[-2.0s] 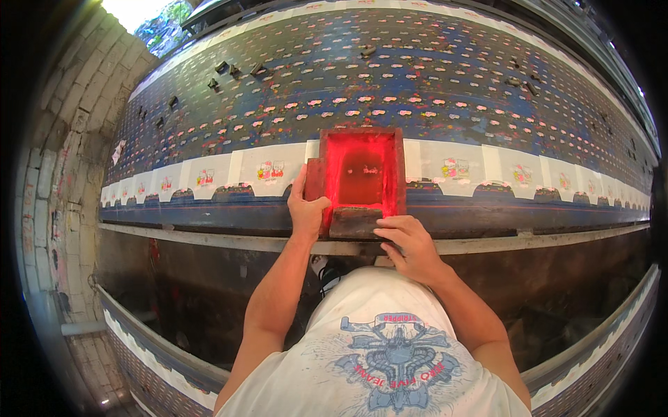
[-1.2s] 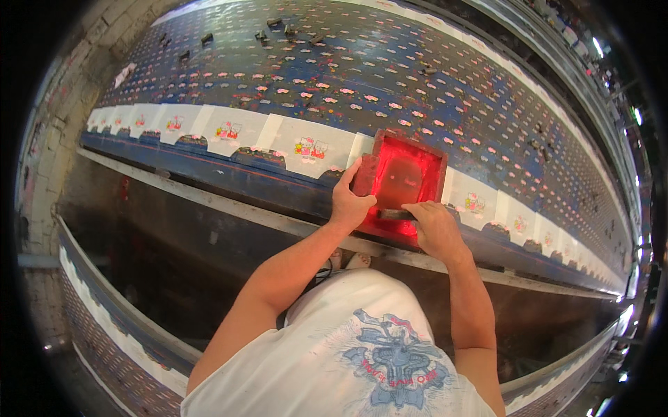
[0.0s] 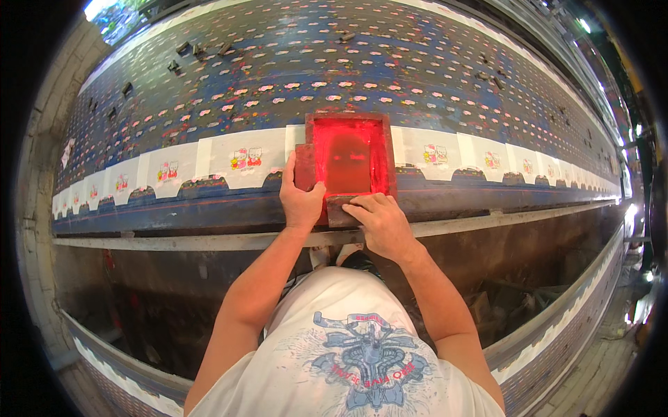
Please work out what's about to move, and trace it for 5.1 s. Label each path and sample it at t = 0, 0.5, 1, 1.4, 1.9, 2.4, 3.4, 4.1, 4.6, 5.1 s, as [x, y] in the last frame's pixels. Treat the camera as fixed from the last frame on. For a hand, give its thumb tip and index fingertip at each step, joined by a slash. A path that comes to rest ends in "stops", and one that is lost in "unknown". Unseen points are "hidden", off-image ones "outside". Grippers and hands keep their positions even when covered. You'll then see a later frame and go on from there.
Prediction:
wooden printing screen with red ink: [350, 167] [372, 162] [434, 166] [437, 167] [425, 167] [432, 168] [437, 166] [488, 169] [492, 170] [486, 171]
dark wooden squeegee: [350, 211] [380, 212] [443, 206] [445, 207] [441, 196] [436, 141] [443, 206] [497, 203] [501, 203] [501, 184]
left hand: [319, 181]/[294, 151] [338, 181]/[316, 144] [401, 183]/[380, 149] [399, 187]/[376, 152] [401, 183]/[378, 150] [403, 174]/[385, 152] [407, 179]/[386, 149] [465, 184]/[450, 154] [466, 187]/[449, 156] [469, 176]/[452, 156]
right hand: [365, 224]/[349, 207] [405, 217]/[406, 197] [461, 217]/[463, 201] [467, 216]/[468, 204] [447, 200]/[438, 191] [446, 149]/[432, 137] [456, 212]/[460, 193] [508, 211]/[509, 197] [511, 214]/[513, 202] [505, 185]/[498, 178]

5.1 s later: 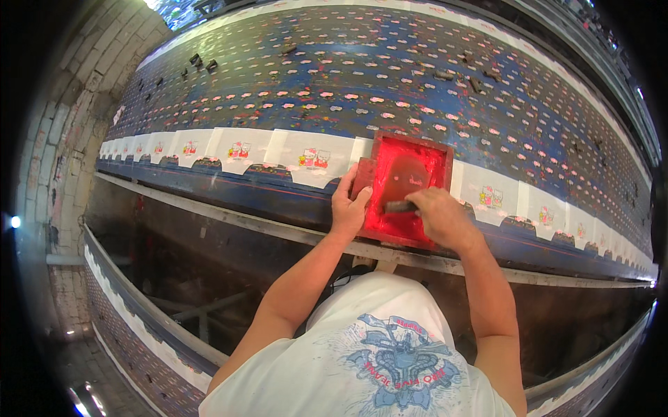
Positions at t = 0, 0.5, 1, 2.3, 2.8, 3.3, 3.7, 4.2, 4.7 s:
wooden printing screen with red ink: [407, 190] [408, 188] [409, 184] [409, 187] [430, 189] [480, 206] [485, 207] [476, 206] [483, 208]
dark wooden squeegee: [405, 206] [409, 172] [394, 226] [399, 235] [420, 237] [473, 249] [477, 249] [475, 246] [486, 215]
left hand: [371, 191]/[357, 164] [373, 190]/[360, 166] [378, 195]/[360, 162] [375, 201]/[359, 164] [398, 203]/[384, 162] [449, 217]/[435, 181] [451, 219]/[435, 182] [449, 219]/[435, 182] [454, 206]/[440, 182]
right hand: [421, 212]/[410, 199] [424, 183]/[410, 167] [405, 242]/[395, 224] [438, 245]/[447, 228] [454, 246]/[459, 228] [498, 258]/[503, 241] [507, 262]/[511, 246] [483, 264]/[483, 247] [501, 221]/[494, 210]

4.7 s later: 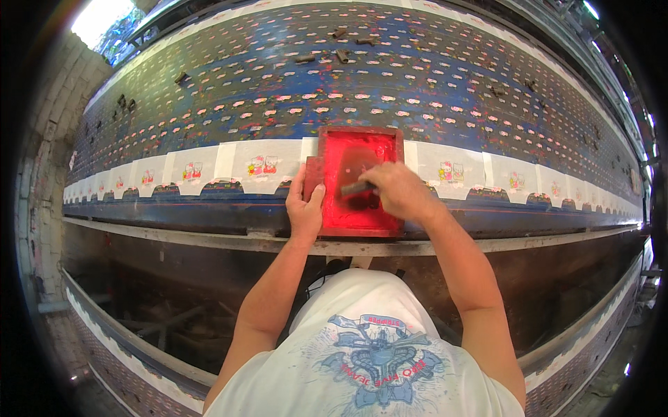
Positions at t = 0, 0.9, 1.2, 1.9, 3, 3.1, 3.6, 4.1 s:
wooden printing screen with red ink: [360, 180] [361, 181] [362, 180] [361, 181] [361, 182] [374, 180] [445, 185] [440, 184]
dark wooden squeegee: [361, 187] [358, 222] [357, 224] [364, 150] [359, 228] [371, 228] [440, 227] [445, 227]
left hand: [321, 185]/[304, 164] [330, 188]/[309, 164] [332, 191]/[309, 162] [321, 185]/[305, 164] [330, 196]/[308, 163] [342, 197]/[320, 160] [413, 199]/[392, 165] [414, 203]/[392, 165]
right hand: [379, 190]/[365, 179] [375, 234]/[356, 216] [371, 244]/[357, 224] [379, 158]/[364, 146] [393, 231]/[398, 211] [406, 234]/[410, 215] [471, 236]/[474, 219] [460, 246]/[462, 229]

